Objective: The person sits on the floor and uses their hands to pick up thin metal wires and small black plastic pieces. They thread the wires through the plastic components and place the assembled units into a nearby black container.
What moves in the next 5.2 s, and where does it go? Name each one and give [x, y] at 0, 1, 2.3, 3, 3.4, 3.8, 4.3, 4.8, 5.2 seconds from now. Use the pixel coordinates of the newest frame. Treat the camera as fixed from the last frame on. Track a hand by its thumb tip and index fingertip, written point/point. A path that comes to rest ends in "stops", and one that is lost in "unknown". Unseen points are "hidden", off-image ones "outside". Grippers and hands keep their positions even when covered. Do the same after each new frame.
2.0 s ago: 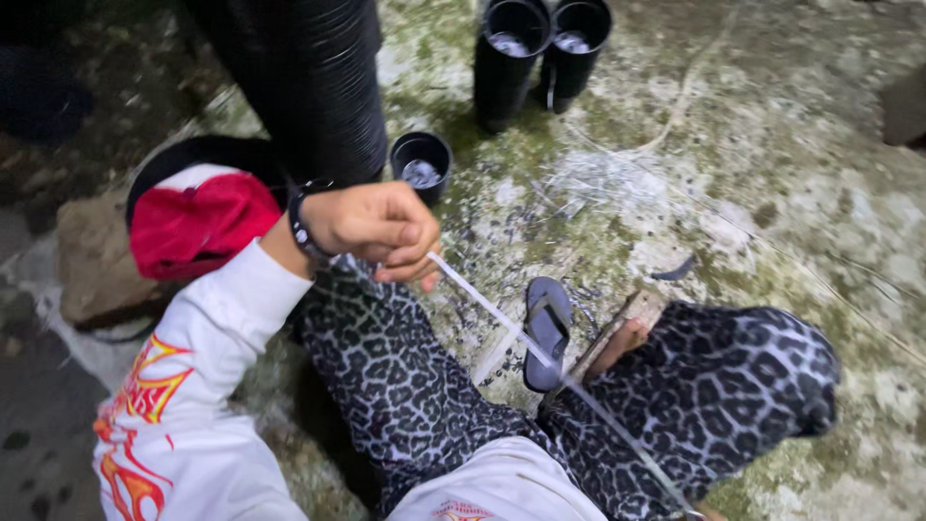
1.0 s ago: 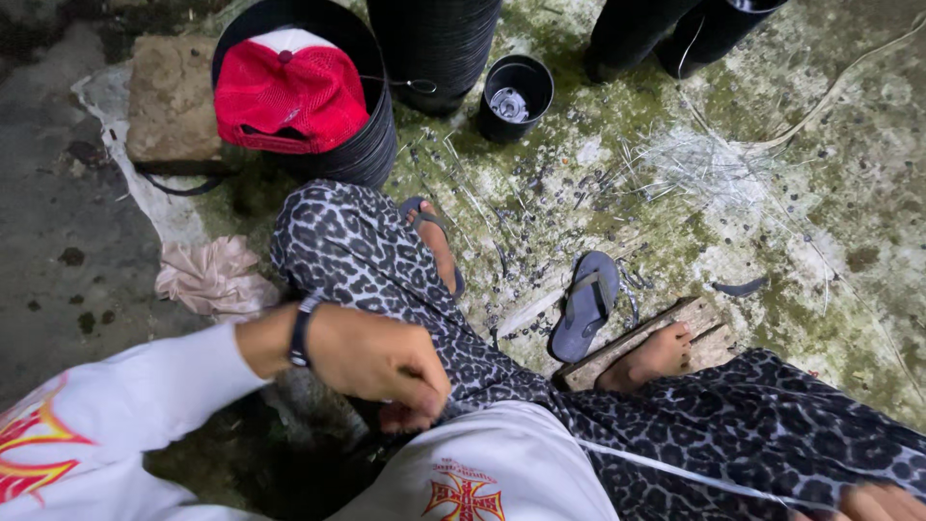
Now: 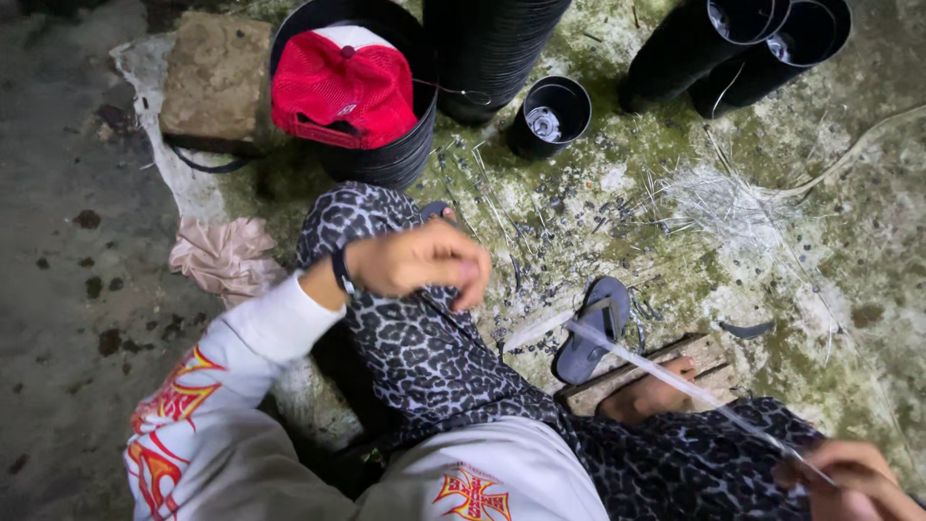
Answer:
thin wire hanger with hook: [687, 388] [281, 28] [471, 73] stops
thin wire hanger with ring hook: hidden hidden hidden hidden [693, 194] [693, 194] [693, 194] [680, 194] [676, 204]
left hand: [476, 280]/[463, 303] [177, 62]/[192, 57] [597, 318]/[594, 302] [629, 321]/[624, 319] [625, 263]/[618, 261] [570, 180]/[565, 190] [543, 236]/[538, 235] [560, 265]/[558, 263] [599, 215]/[595, 229]
right hand: [841, 486]/[818, 482] [684, 408]/[693, 369] [614, 339]/[618, 336] [644, 279]/[637, 284] [611, 246]/[618, 249] [579, 213]/[583, 215] [579, 202]/[572, 211] [616, 204]/[623, 207] [619, 234]/[623, 223]

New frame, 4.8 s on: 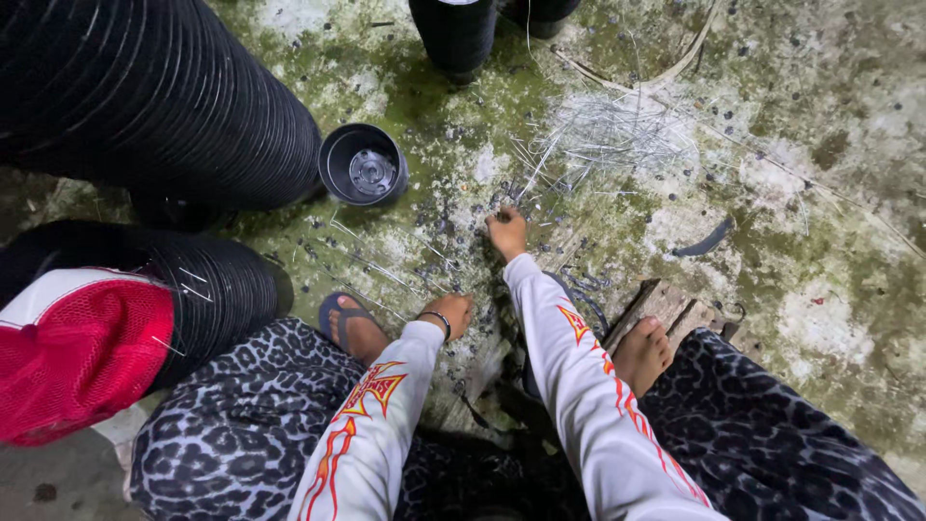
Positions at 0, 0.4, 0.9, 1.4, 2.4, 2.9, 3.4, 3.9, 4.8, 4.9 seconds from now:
thin wire hanger with ring hook: [535, 171] [507, 232] [509, 244] [530, 263] [529, 243] [535, 239] [528, 248] [534, 259] stops
tangle of thin silver wires: [615, 133] [615, 133] [615, 133] [600, 187] [524, 239] stops
left hand: [467, 315]/[466, 310] [475, 238]/[483, 249] [513, 265]/[517, 269] [531, 286]/[536, 292] [512, 261]/[522, 251] [512, 274]/[517, 270] [497, 253]/[496, 255] [526, 267]/[529, 269] stops
right hand: [487, 211]/[499, 204] [485, 277]/[481, 263] [497, 263]/[505, 253] [552, 225]/[551, 222] [537, 268]/[534, 263] [527, 254]/[526, 252] [532, 261]/[530, 265] [531, 276]/[528, 274] stops

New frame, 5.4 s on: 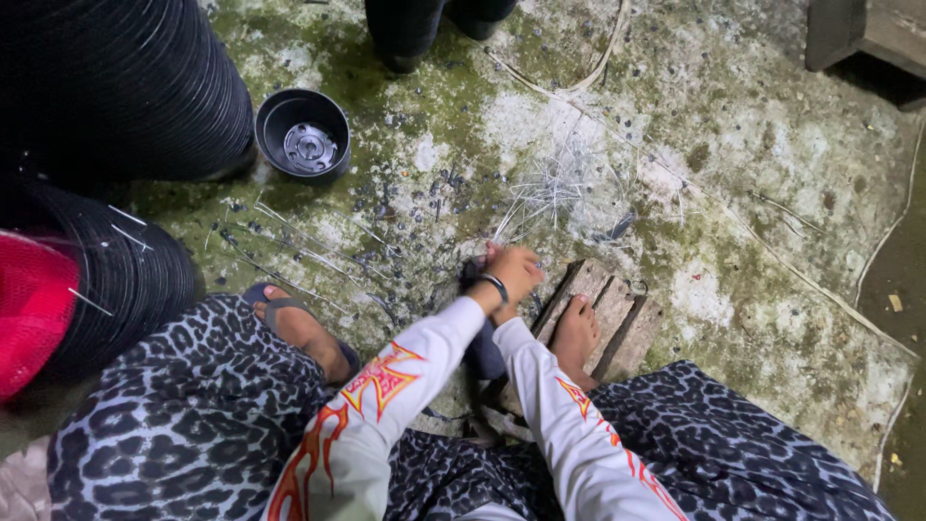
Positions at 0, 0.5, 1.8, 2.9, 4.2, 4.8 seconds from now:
thin wire hanger with ring hook: [506, 221] [530, 218] [506, 243] [546, 231] [543, 272] [542, 270]
tangle of thin silver wires: [561, 188] [561, 188] [543, 197] [583, 183] [641, 202] [640, 202]
left hand: [539, 276]/[533, 266] [512, 221]/[508, 209] [494, 229]/[497, 232] [529, 243]/[528, 245] [519, 266]/[516, 269] [520, 267]/[519, 267]
right hand: [542, 290]/[549, 276] [508, 234]/[513, 221] [517, 229]/[529, 198] [579, 192]/[584, 202] [646, 243]/[638, 242] [674, 223]/[665, 224]

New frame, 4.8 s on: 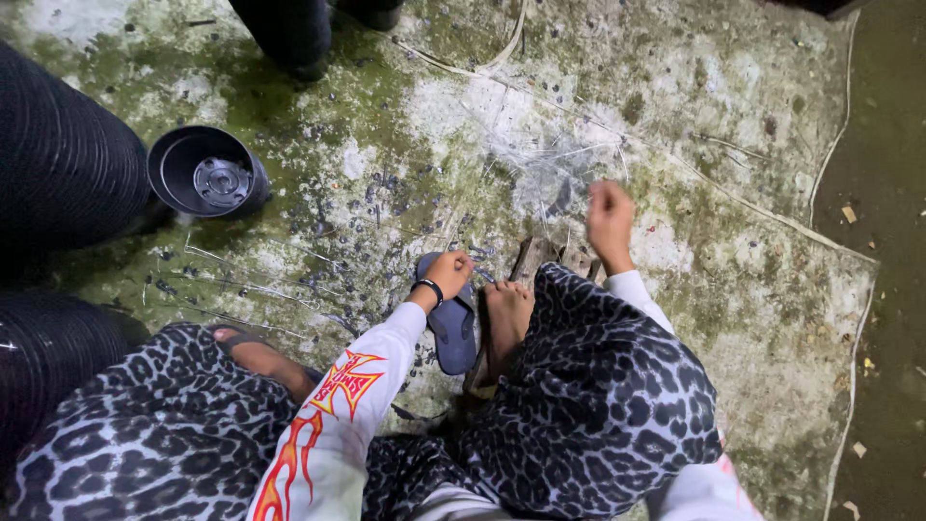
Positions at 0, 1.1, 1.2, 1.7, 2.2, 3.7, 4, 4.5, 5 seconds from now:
thin wire hanger with ring hook: [492, 260] [491, 265] [489, 265] [484, 271] [482, 274] [513, 232] [497, 211] [474, 216] [494, 232]
tangle of thin silver wires: [557, 174] [545, 194] stops
left hand: [470, 263]/[469, 263] [476, 261]/[474, 261] [473, 262]/[471, 263] [469, 263]/[468, 265] [468, 267]/[467, 267] [493, 213]/[510, 218] [453, 179]/[474, 181] [380, 161]/[400, 166] [330, 139]/[366, 165]
right hand: [596, 187]/[590, 190] [584, 205]/[583, 209] [585, 206]/[584, 213] [597, 218]/[591, 211] [623, 211]/[617, 201] [536, 247]/[528, 228] [513, 269]/[503, 272] [560, 255]/[556, 260] [664, 294]/[636, 302]

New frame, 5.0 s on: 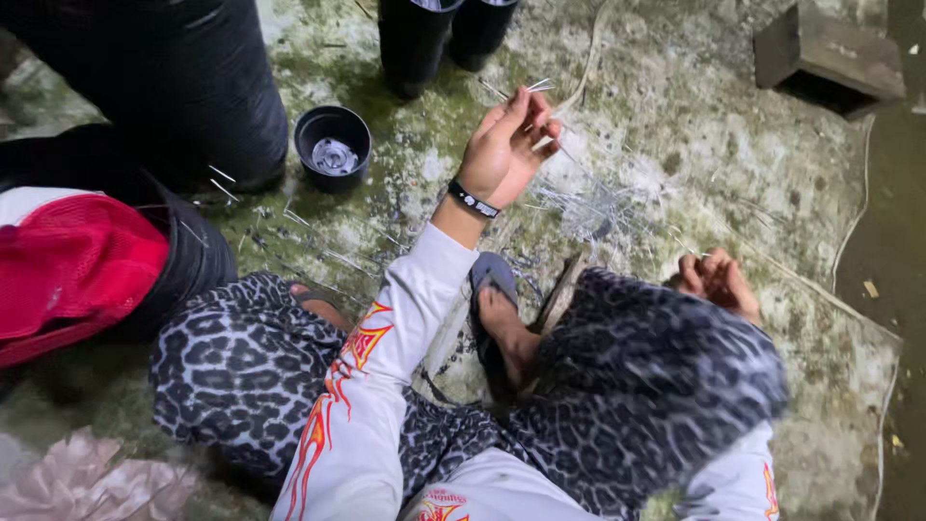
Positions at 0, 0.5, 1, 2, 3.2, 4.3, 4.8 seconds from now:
thin wire hanger with ring hook: [608, 185] [618, 230] [584, 309] [522, 327] [520, 378] [563, 294] [533, 299]
left hand: [518, 87]/[537, 110] [535, 167]/[512, 200] [449, 388]/[456, 383] [441, 387]/[422, 398] [478, 388]/[459, 408] [448, 314]/[446, 340] [463, 338]/[460, 349]
right hand: [735, 262]/[709, 270] [737, 259]/[714, 280] [708, 287]/[697, 271] [648, 300]/[638, 293] [612, 271]/[612, 277] [671, 247]/[673, 256] [605, 274]/[598, 261]

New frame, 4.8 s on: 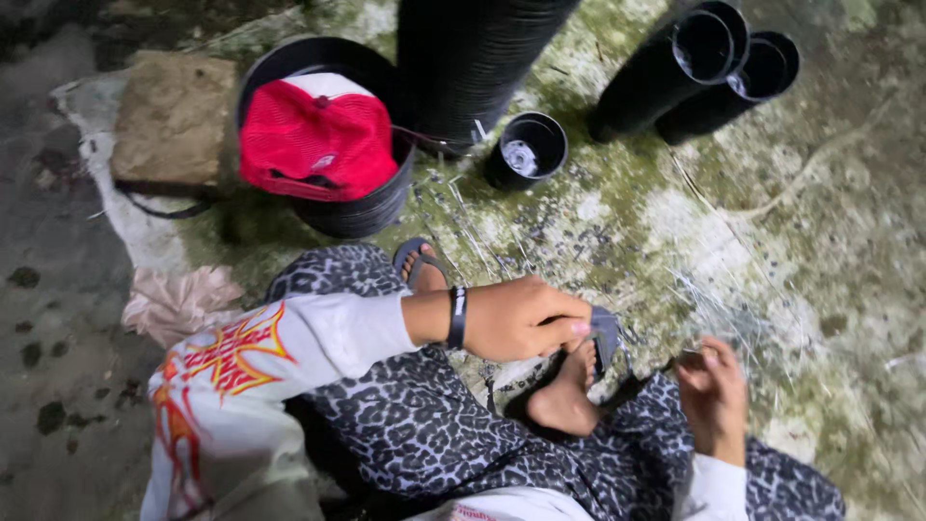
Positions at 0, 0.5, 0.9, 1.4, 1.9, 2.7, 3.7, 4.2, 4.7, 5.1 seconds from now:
thin wire hanger with bent ends: [475, 239] [475, 239] [475, 239] [475, 239] [475, 239] [475, 239] [460, 229] [448, 226] [429, 214] [437, 205]
left hand: [582, 332]/[567, 339] [603, 241]/[637, 178] [577, 239]/[601, 201] [549, 265]/[564, 225] [545, 271]/[560, 229] [540, 281]/[563, 232] [494, 259]/[485, 255] [445, 246]/[446, 252] [438, 245]/[435, 248] [438, 204]/[435, 212]
right hand: [709, 362]/[708, 346] [611, 316]/[602, 311] [578, 280]/[570, 282] [573, 222]/[569, 222] [528, 262]/[534, 247] [500, 270]/[505, 249] [478, 272]/[479, 270] [453, 274]/[454, 267] [467, 250]/[476, 233] [492, 256]/[499, 231]

